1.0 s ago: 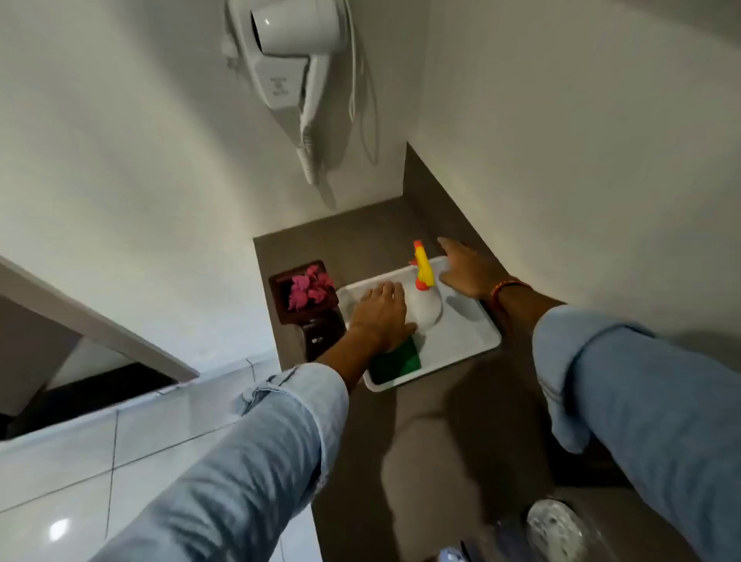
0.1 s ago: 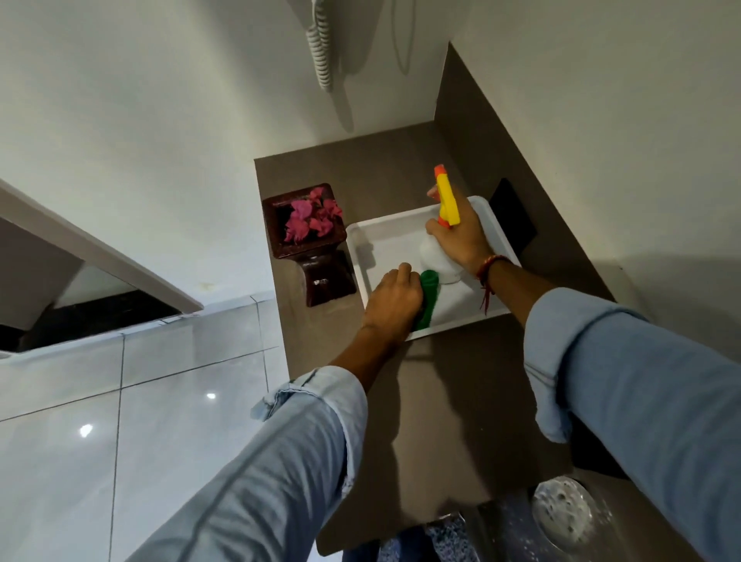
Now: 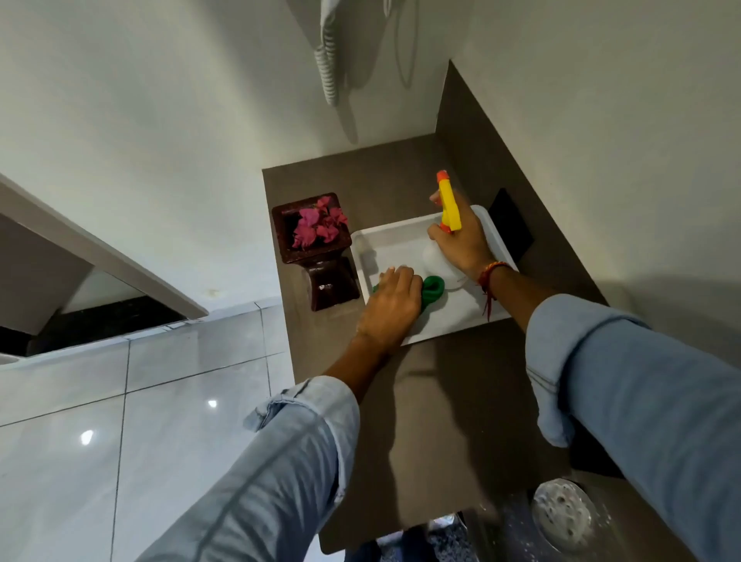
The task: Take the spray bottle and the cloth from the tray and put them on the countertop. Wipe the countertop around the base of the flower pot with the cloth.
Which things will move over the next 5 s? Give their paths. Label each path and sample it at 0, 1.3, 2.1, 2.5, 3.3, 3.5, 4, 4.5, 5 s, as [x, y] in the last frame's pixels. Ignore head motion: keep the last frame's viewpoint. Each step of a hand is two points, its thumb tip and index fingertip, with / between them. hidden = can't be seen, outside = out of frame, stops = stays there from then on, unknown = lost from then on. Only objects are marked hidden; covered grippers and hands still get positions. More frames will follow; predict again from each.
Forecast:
white spray bottle with yellow nozzle: [452, 241] [378, 403] [425, 268] stops
green cloth: [426, 292] [272, 359] [312, 324] [318, 337] [330, 274] [318, 272] [286, 313] [325, 281] [251, 339]
left hand: [410, 308]/[409, 292] [278, 370]/[270, 331] [310, 349]/[301, 301] [323, 325]/[317, 303] [302, 240]/[288, 198] stops
right hand: [434, 226]/[441, 186] [356, 350]/[354, 362] [410, 250]/[456, 240] [310, 340]/[318, 319] [328, 277]/[353, 259] [302, 277]/[338, 264] [308, 323]/[331, 299] [311, 296]/[345, 282] [271, 328]/[274, 325]

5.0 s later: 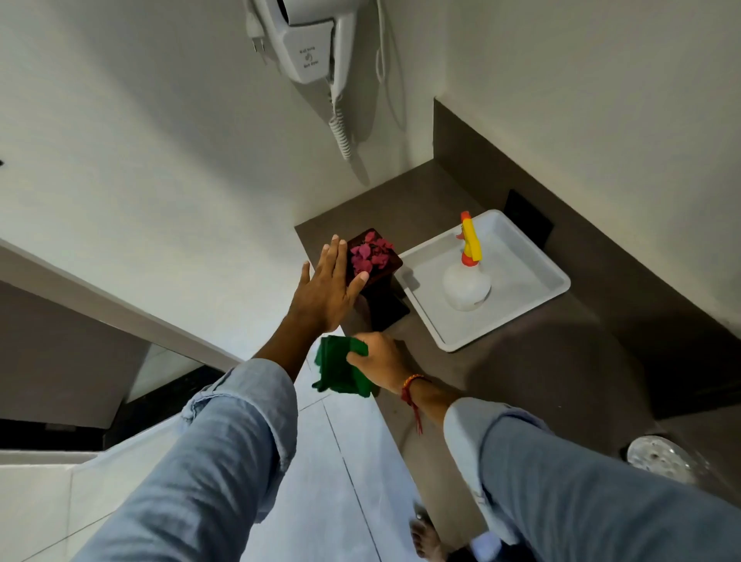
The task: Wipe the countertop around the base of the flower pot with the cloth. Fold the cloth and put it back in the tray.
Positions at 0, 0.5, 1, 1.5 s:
green cloth: [342, 365] [446, 293] [450, 309] [461, 302]
left hand: [364, 273]/[341, 242] [460, 321]/[436, 279] [426, 311]/[421, 303] [444, 306]/[425, 302]
right hand: [351, 354]/[351, 352] [449, 285]/[441, 285] [467, 297]/[458, 299] [479, 300]/[472, 283]

